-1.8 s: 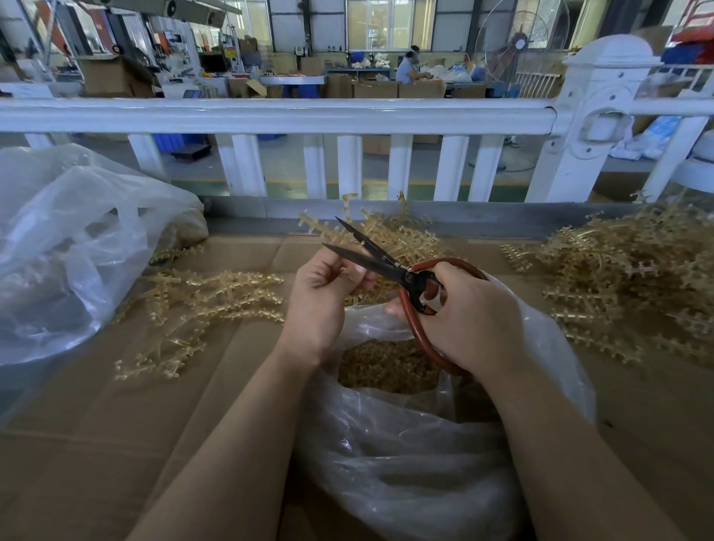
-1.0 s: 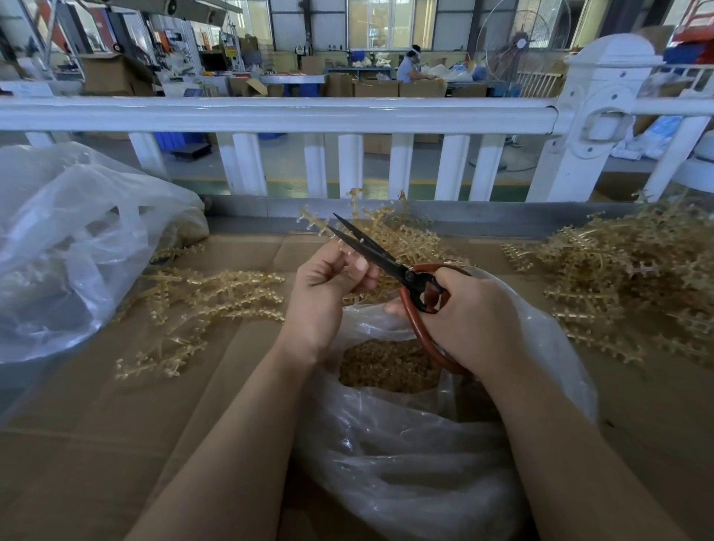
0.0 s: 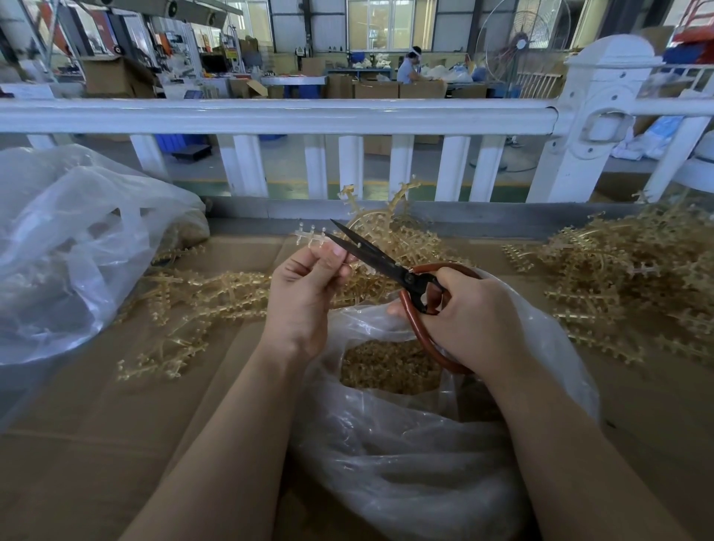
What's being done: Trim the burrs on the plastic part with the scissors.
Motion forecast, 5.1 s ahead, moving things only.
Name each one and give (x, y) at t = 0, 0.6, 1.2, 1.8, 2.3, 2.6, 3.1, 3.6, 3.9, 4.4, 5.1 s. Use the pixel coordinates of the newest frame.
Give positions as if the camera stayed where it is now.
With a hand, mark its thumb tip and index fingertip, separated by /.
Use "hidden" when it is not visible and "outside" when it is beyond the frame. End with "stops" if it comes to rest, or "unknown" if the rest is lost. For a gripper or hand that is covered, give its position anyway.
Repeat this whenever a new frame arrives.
golden plastic sprig: (350, 230) (352, 244) (354, 235) (358, 239) (362, 248) (365, 251) (366, 255) (366, 251) (369, 252) (370, 264) (372, 268)
left hand: (343, 253)/(346, 258) (360, 261)/(361, 270) (361, 257)/(364, 269) (353, 256)/(354, 263) (358, 256)/(365, 254) (366, 267)/(374, 267) (369, 266)/(368, 274) (367, 268)/(367, 271) (372, 272)/(379, 267) (363, 265)/(367, 259) (367, 272)/(373, 272)

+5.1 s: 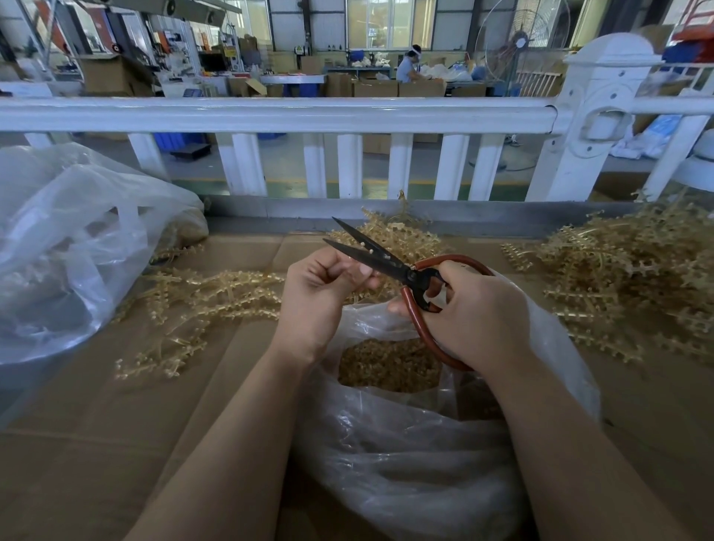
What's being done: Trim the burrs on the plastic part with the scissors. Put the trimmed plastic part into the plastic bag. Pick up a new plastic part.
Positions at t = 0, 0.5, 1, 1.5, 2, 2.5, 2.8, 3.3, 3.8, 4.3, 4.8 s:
red-handled scissors: (414, 279) (414, 279) (414, 277) (414, 278) (434, 262) (451, 252) (434, 259) (424, 266) (411, 279) stops
golden plastic sprig: (370, 267) (371, 268) (371, 268) (370, 269) (382, 261) (400, 271) (354, 231) (348, 238) stops
left hand: (365, 270)/(371, 270) (357, 260)/(366, 254) (360, 263)/(372, 257) (358, 261)/(369, 256) (362, 273)/(362, 269) (394, 307)/(402, 291) (357, 259)/(363, 247) (354, 252)/(353, 245) (362, 263)/(359, 261) stops
right hand: (391, 295)/(428, 295) (388, 294)/(428, 295) (389, 296)/(425, 291) (391, 294)/(428, 295) (407, 277)/(421, 291) (420, 268)/(426, 279) (408, 279)/(419, 287) (394, 287)/(420, 284) (381, 306)/(412, 285) (385, 302)/(411, 289) (383, 302)/(414, 299)

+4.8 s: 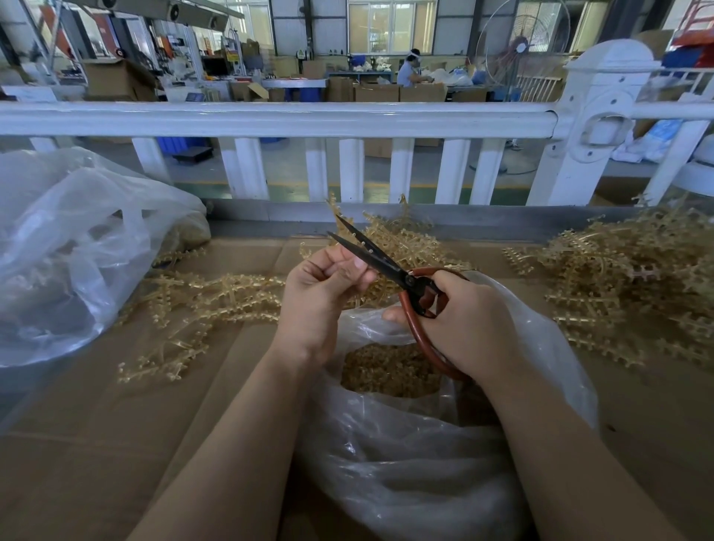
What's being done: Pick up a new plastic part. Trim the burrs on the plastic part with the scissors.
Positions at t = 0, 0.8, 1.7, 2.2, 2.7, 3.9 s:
red-handled scissors: (411, 283) (413, 280) (412, 277) (412, 278) (412, 278) (435, 260)
golden plastic sprig: (347, 240) (348, 239) (348, 245) (347, 244) (346, 242) (387, 265)
left hand: (363, 265)/(363, 266) (370, 268)/(367, 264) (378, 277)/(374, 270) (377, 274)/(376, 269) (375, 273)/(376, 265) (355, 251)/(348, 261)
right hand: (384, 307)/(415, 304) (387, 303)/(418, 295) (387, 299)/(420, 285) (387, 297)/(425, 292) (386, 298)/(421, 289) (411, 281)/(415, 284)

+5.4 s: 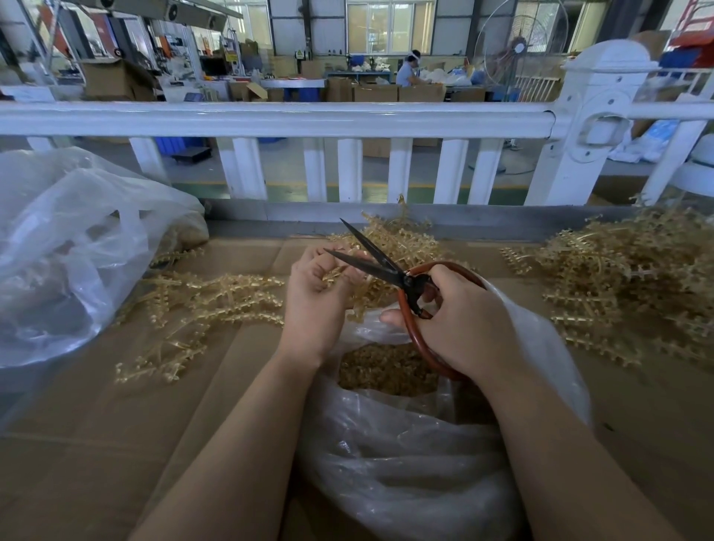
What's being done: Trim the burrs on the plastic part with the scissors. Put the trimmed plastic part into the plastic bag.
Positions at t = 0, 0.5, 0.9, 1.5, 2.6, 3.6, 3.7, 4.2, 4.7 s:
red-handled scissors: (409, 284) (409, 285) (411, 285) (412, 284) (414, 282) (410, 282) (407, 281) (408, 282) (458, 252)
golden plastic sprig: (359, 281) (356, 282) (359, 282) (360, 282) (363, 281) (364, 282) (365, 282) (380, 288) (401, 272)
left hand: (363, 270)/(370, 263) (358, 272)/(368, 262) (364, 270)/(371, 270) (367, 269)/(374, 266) (364, 258)/(371, 260) (358, 261)/(363, 259) (357, 262)/(361, 262) (387, 284)/(386, 278) (384, 260)/(390, 278)
right hand: (378, 313)/(416, 295) (381, 313)/(418, 298) (385, 305)/(422, 301) (387, 304)/(425, 298) (387, 304)/(423, 298) (384, 303)/(414, 295) (382, 304)/(411, 294) (393, 303)/(400, 300) (417, 269)/(417, 275)

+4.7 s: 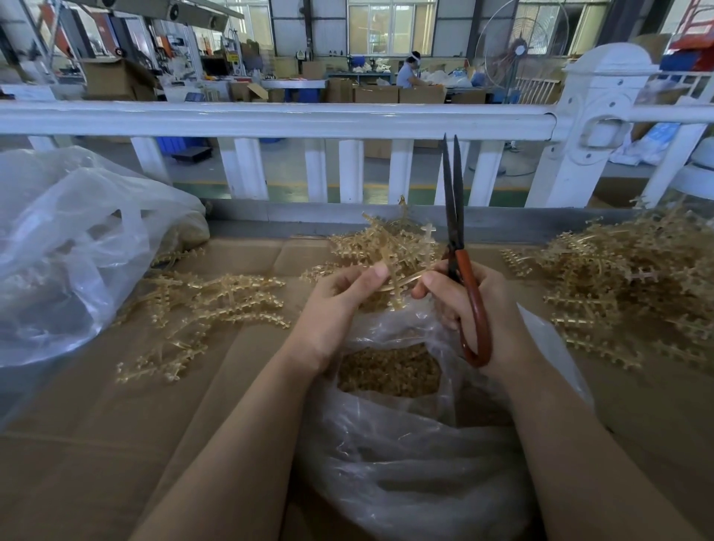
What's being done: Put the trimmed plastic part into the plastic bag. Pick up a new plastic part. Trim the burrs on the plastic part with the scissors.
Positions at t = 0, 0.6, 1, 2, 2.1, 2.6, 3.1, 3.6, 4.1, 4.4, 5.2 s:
red-handled scissors: (459, 254) (461, 253) (455, 255) (427, 266) (426, 266) (412, 285) stops
golden plastic sprig: (402, 274) (402, 276) (394, 276) (383, 274) (381, 271) (328, 238) (330, 247) (334, 240) (332, 238) (335, 239) (338, 233)
left hand: (385, 263)/(391, 280) (398, 303)/(389, 291) (399, 295)/(392, 292) (397, 298)/(384, 297) (395, 298)/(385, 297) (349, 267)/(339, 265) (352, 266)/(341, 263) (373, 273)/(355, 273) (368, 271)/(348, 268) (366, 274)/(355, 269) (360, 265)/(364, 263)
right hand: (418, 271)/(418, 278) (420, 272)/(421, 278) (418, 273)/(420, 282) (403, 292)/(401, 298) (401, 291)/(400, 298) (387, 304)/(409, 291) (387, 307)/(415, 294) (387, 305)/(414, 290) (384, 304)/(412, 296) (383, 302)/(415, 296) (386, 306)/(413, 304)

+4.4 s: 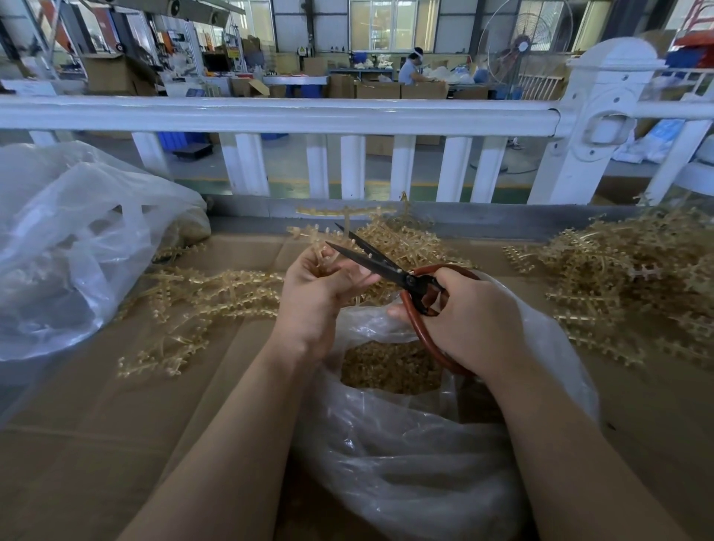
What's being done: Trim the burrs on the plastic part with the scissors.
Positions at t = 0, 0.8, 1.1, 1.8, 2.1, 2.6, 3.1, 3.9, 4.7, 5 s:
red-handled scissors: (414, 284) (413, 285) (415, 283) (414, 286) (413, 284) (414, 284) (415, 285) (425, 267) (412, 282) (414, 284)
golden plastic sprig: (337, 234) (340, 229) (346, 232) (360, 247) (361, 246) (363, 241) (345, 237) (389, 266) (369, 255) (361, 247)
left hand: (368, 270)/(357, 265) (362, 261)/(366, 259) (361, 267)/(366, 266) (373, 285)/(371, 281) (375, 282)/(373, 280) (371, 269)/(375, 270) (351, 255)/(350, 256) (399, 299)/(403, 297) (367, 268)/(367, 274) (363, 263)/(361, 278)
right hand: (385, 298)/(417, 292) (388, 302)/(415, 301) (384, 302)/(412, 289) (386, 306)/(414, 301) (385, 302)/(416, 295) (390, 305)/(423, 307) (390, 303)/(413, 292) (402, 288)/(408, 292) (401, 292)/(408, 288) (404, 291)/(422, 297)

